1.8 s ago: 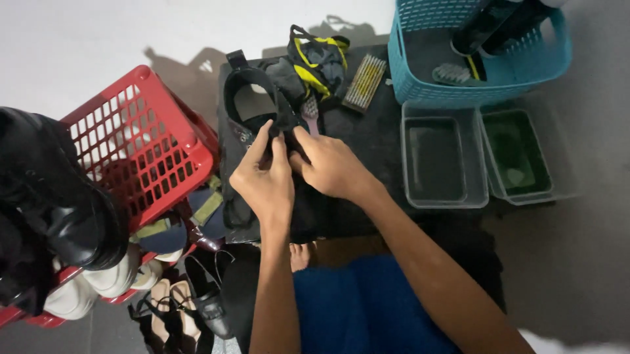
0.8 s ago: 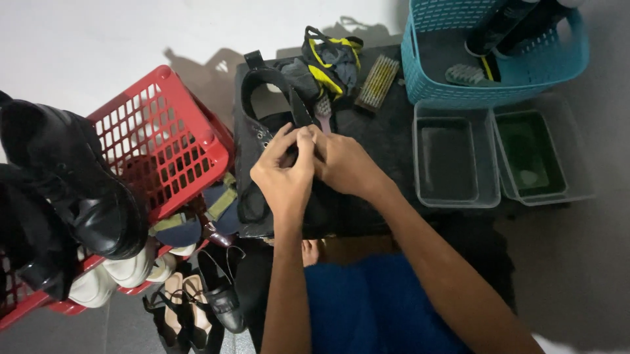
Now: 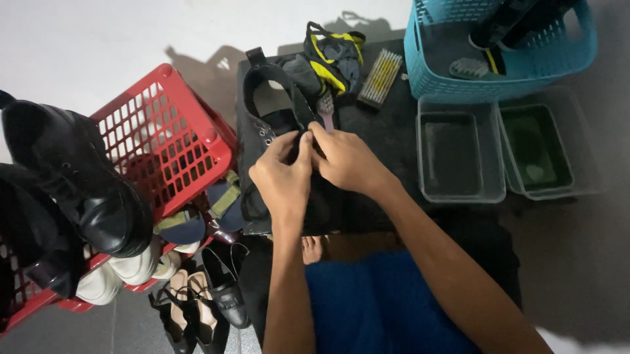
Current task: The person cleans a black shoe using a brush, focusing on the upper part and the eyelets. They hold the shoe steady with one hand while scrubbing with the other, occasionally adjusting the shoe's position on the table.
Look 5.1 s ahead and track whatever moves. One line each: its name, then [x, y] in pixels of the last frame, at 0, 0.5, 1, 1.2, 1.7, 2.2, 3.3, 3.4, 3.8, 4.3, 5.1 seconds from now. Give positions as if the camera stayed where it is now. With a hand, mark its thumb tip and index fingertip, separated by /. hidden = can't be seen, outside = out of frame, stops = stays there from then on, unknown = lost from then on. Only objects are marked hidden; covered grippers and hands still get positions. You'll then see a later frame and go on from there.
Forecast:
black leather boot with metal eyelets: [285, 126] [286, 126] [287, 128] [287, 131] [296, 153] [290, 134] [281, 147] stops
black shoelace: [295, 146] [295, 139] [295, 131] [286, 125] [277, 134] [264, 149] [464, 28] [452, 16] [349, 104] [379, 74] [353, 105]
left hand: [307, 134]/[300, 131] [301, 136]/[294, 122] [298, 133]/[291, 120] [292, 127]/[280, 114] [266, 129]/[260, 115] [251, 152]/[244, 124] [372, 152]/[366, 138] [374, 149]/[367, 139] [374, 119]/[345, 68] [338, 107]/[340, 120] [349, 102]/[361, 121]
right hand: [309, 148]/[313, 141] [313, 147]/[308, 130] [316, 153]/[307, 133] [316, 158]/[311, 132] [300, 142]/[313, 125] [292, 155]/[293, 150] outside outside [355, 102]/[350, 86] [421, 38]/[423, 23] [359, 119]/[352, 101]

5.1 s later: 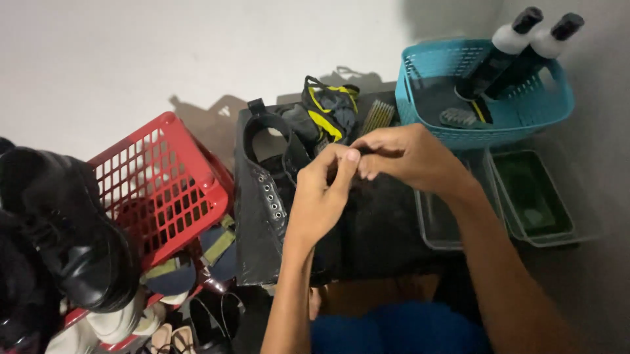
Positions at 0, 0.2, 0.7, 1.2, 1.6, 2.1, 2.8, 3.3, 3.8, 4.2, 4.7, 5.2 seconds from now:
black shoelace: [354, 153] [360, 145] [371, 119] [354, 136] [346, 151] [351, 150] [348, 150] [354, 147] [356, 146] [320, 153] [311, 166] [339, 170]
left hand: [352, 152]/[362, 169] [346, 140]/[356, 136] [373, 107]/[378, 76] [337, 117]/[345, 104] [320, 145]/[306, 131] [354, 157]/[344, 135] [345, 155]/[343, 149] [356, 168]/[340, 126] [349, 164]/[354, 172] [298, 138]/[311, 139] [295, 132]/[297, 142] [331, 157]/[344, 162]
right hand: [360, 167]/[352, 148] [370, 146]/[367, 132] [353, 158]/[350, 136] [359, 154]/[359, 142] [367, 149]/[358, 134] [355, 149]/[351, 137] [358, 147]/[352, 135] [365, 138]/[362, 119] [365, 147]/[355, 126] [346, 167]/[345, 148] [349, 182]/[340, 163] [343, 161]/[340, 149]

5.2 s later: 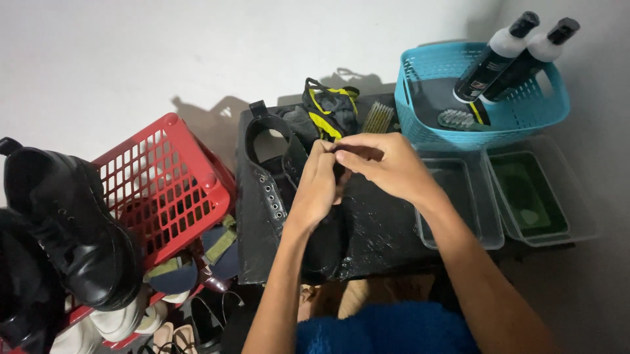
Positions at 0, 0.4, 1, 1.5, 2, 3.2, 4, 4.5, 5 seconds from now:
black shoelace: [338, 165] [340, 162] [346, 164] [344, 172] [348, 166] [371, 175] [363, 163] [361, 168] [358, 178]
left hand: [329, 153]/[342, 157] [332, 165]/[339, 160] [336, 147]/[356, 175] [333, 146]/[356, 162] [354, 156]/[361, 171] [377, 183]/[372, 195] [363, 172]/[372, 183] [360, 175]/[360, 186] [370, 192]/[362, 199]
right hand: [341, 156]/[338, 145] [347, 173]/[335, 151] [349, 155]/[342, 145] [352, 152]/[343, 143] [354, 150]/[340, 149] [366, 161]/[367, 160] [375, 158]/[359, 149] [368, 151]/[361, 146] [367, 160]/[358, 159]

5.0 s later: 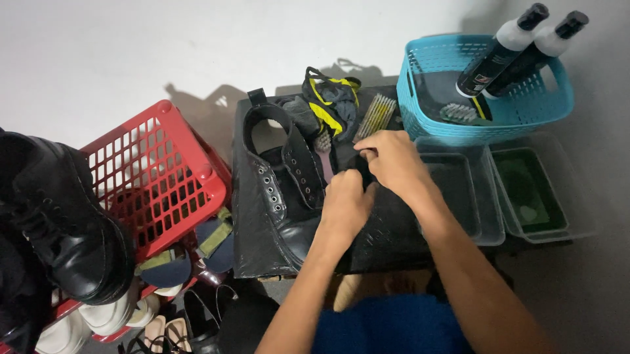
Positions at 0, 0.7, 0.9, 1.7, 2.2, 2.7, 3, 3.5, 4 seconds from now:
black leather boot with metal eyelets: [290, 187] [290, 187] [290, 187] [290, 181] [292, 182] [294, 180] [296, 178] [301, 177] [301, 177]
left hand: [369, 183]/[360, 190] [355, 197]/[348, 187] [337, 171]/[344, 181] [237, 122]/[247, 116] [249, 124]/[262, 135] [261, 132]/[252, 129] [266, 121]/[260, 119] [268, 123]/[262, 114] [268, 115]/[259, 112]
right hand: [366, 150]/[356, 149] [373, 146]/[358, 146] [376, 156]/[364, 155] [371, 156]/[359, 156] [372, 154]/[361, 150] [366, 149]/[349, 146] [363, 147]/[346, 146] [357, 152]/[341, 149] [356, 153]/[340, 150]

